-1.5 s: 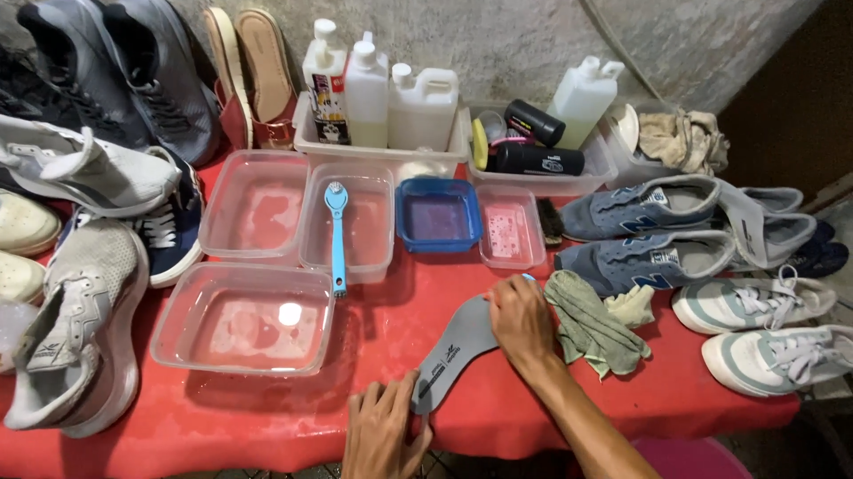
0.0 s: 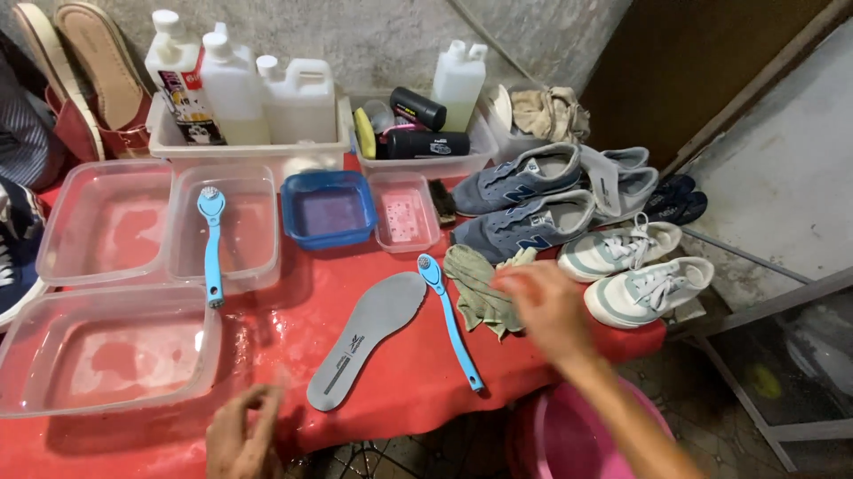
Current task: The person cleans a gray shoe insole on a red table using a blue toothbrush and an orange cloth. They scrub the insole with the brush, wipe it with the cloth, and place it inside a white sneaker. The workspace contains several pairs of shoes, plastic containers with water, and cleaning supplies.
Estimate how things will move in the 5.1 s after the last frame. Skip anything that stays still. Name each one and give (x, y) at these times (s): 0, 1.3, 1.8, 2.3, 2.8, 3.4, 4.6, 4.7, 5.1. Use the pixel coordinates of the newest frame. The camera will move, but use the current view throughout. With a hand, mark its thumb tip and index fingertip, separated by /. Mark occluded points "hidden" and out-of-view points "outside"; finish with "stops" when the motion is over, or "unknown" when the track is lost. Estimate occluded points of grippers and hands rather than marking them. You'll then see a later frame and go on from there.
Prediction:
gray insole: (364, 335) (367, 328) (358, 343) (366, 336) (307, 387) (283, 403) (236, 390) (237, 391) (253, 383)
orange cloth: (520, 286) (610, 288) (610, 288) (610, 288) (597, 275) (481, 289) (283, 451) (275, 411) (224, 412)
left hand: (281, 386)/(280, 390) (361, 408)/(345, 387) (313, 398)/(298, 402) (380, 385)/(350, 300) (241, 344)/(362, 346) (207, 361)/(333, 356) (158, 355)/(272, 330) (165, 353)/(277, 330) (184, 355)/(292, 337)
right hand: (502, 281)/(496, 283) (451, 328)/(447, 313) (395, 313)/(383, 273) (374, 293)/(366, 278) (589, 290)/(607, 257) (491, 271)/(481, 258) (288, 451)/(267, 417) (312, 416)/(282, 379) (270, 446)/(240, 412)

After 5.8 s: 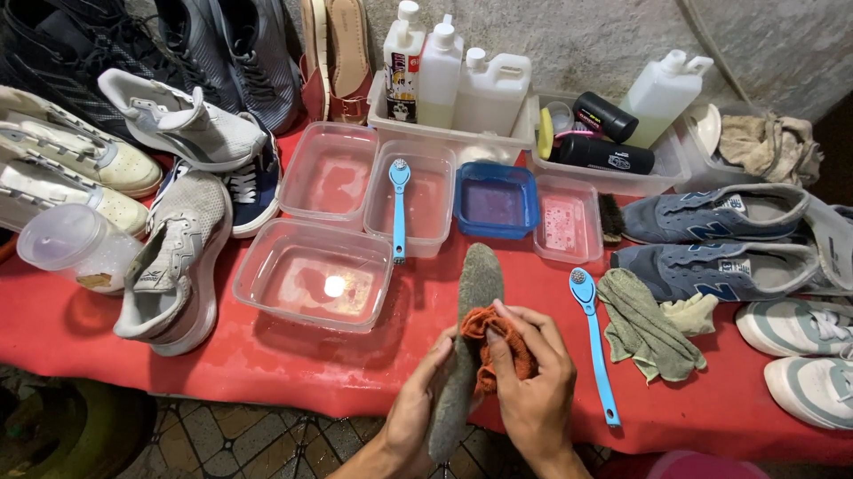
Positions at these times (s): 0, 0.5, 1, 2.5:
gray insole: (464, 349) (437, 327) (411, 294) (501, 352)
orange cloth: (493, 343) (449, 395) (437, 437) (790, 342)
left hand: (450, 340)/(474, 318) (414, 319)/(430, 308) (387, 287)/(420, 271) (494, 361)/(473, 301)
right hand: (492, 335)/(497, 303) (443, 396)/(431, 363) (429, 446)/(416, 422) (677, 352)/(681, 329)

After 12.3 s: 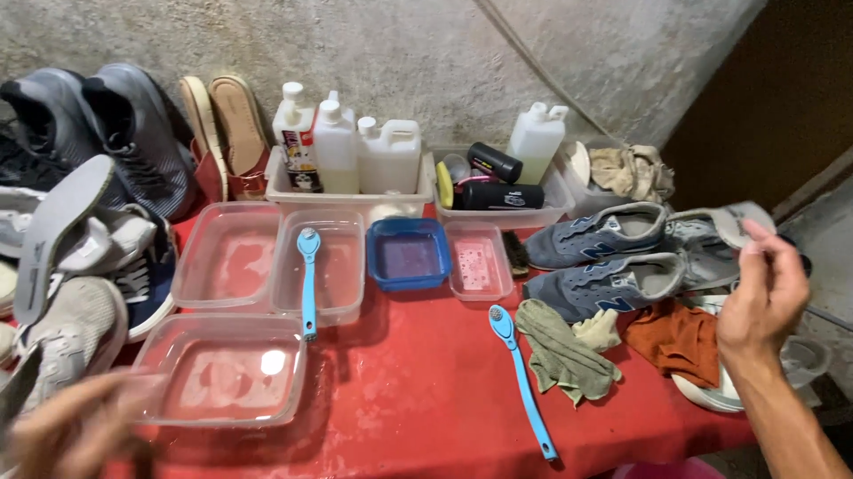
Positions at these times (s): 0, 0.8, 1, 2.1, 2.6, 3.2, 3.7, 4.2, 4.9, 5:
gray insole: (736, 224) (443, 380) (451, 418) (421, 404) (430, 397) (433, 395) (433, 398) (424, 406) stops
blue long-handled brush: (521, 379) (521, 379) (521, 379) (521, 379) (515, 363) (515, 356) (342, 289) (308, 297) (313, 289) (314, 289)
left hand: (184, 444)/(201, 386) (406, 403)/(419, 374) (393, 438)/(419, 405) (382, 444)/(383, 410) (371, 442)/(399, 405) (391, 444)/(401, 410) (396, 477)/(402, 424) (392, 455)/(395, 429) (390, 451)/(398, 424) (385, 452)/(396, 425)

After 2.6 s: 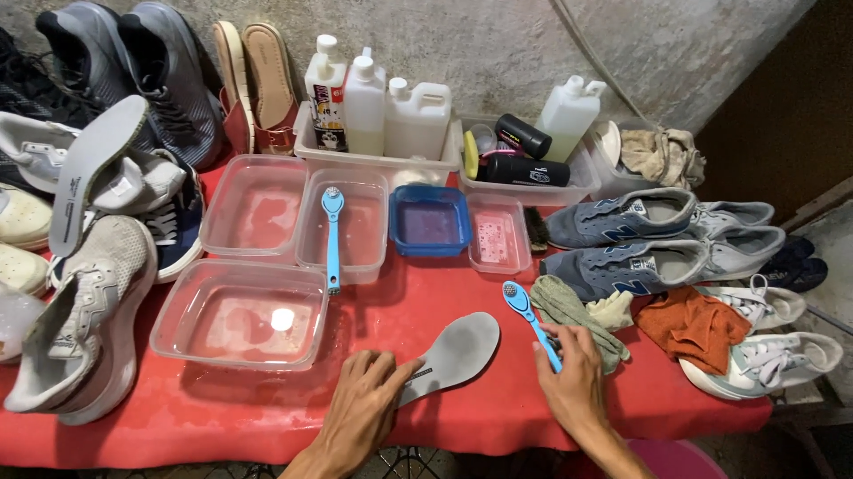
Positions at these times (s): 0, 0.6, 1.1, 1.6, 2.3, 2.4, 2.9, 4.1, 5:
blue long-handled brush: (537, 330) (537, 324) (380, 241) (344, 248) (353, 239) (355, 238) (377, 262) (376, 265) (355, 238)
left hand: (390, 393)/(419, 361) (408, 397)/(420, 367) (410, 428)/(418, 381) (407, 408)/(411, 385) (405, 404)/(414, 380) (400, 405)/(412, 381) (399, 397)/(413, 382) stops
right hand: (537, 347)/(540, 328) (566, 346)/(558, 336) (422, 254)/(423, 244) (390, 230)/(392, 243) (399, 249)/(400, 242) (402, 254)/(401, 242) (417, 278)/(411, 266) (423, 280)/(412, 267) (399, 250)/(399, 251)

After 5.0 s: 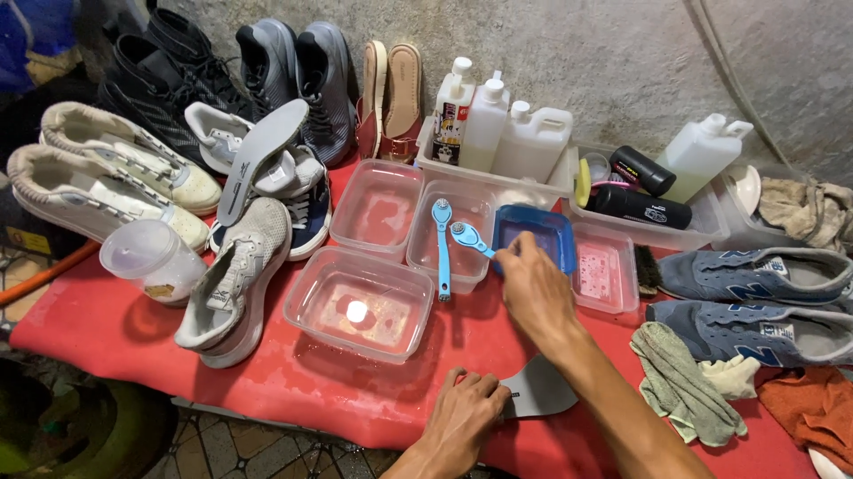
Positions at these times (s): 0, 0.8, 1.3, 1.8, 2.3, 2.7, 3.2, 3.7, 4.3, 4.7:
gray insole: (534, 391) (535, 392) (532, 396) (530, 396) (530, 394) (521, 400) (545, 390) (547, 396) (545, 425) (552, 425)
blue long-handled brush: (485, 250) (492, 257) (491, 280) (488, 268) (485, 274) (523, 296) (593, 338) (594, 355) (606, 412) (614, 406)
left hand: (488, 413)/(501, 401) (486, 415)/(502, 399) (491, 415)/(501, 402) (487, 413)/(499, 405) (500, 411)/(500, 406) (503, 435)/(499, 380) (500, 420)/(515, 385) (493, 420)/(502, 390) (485, 438)/(487, 430) (489, 435)/(496, 423)
right hand: (510, 267)/(508, 268) (521, 277)/(506, 264) (523, 303)/(504, 284) (516, 301)/(499, 278) (515, 301)/(499, 280) (546, 312)/(530, 290) (596, 361)/(595, 343) (601, 377)/(598, 361) (630, 438)/(620, 427) (632, 437)/(624, 425)

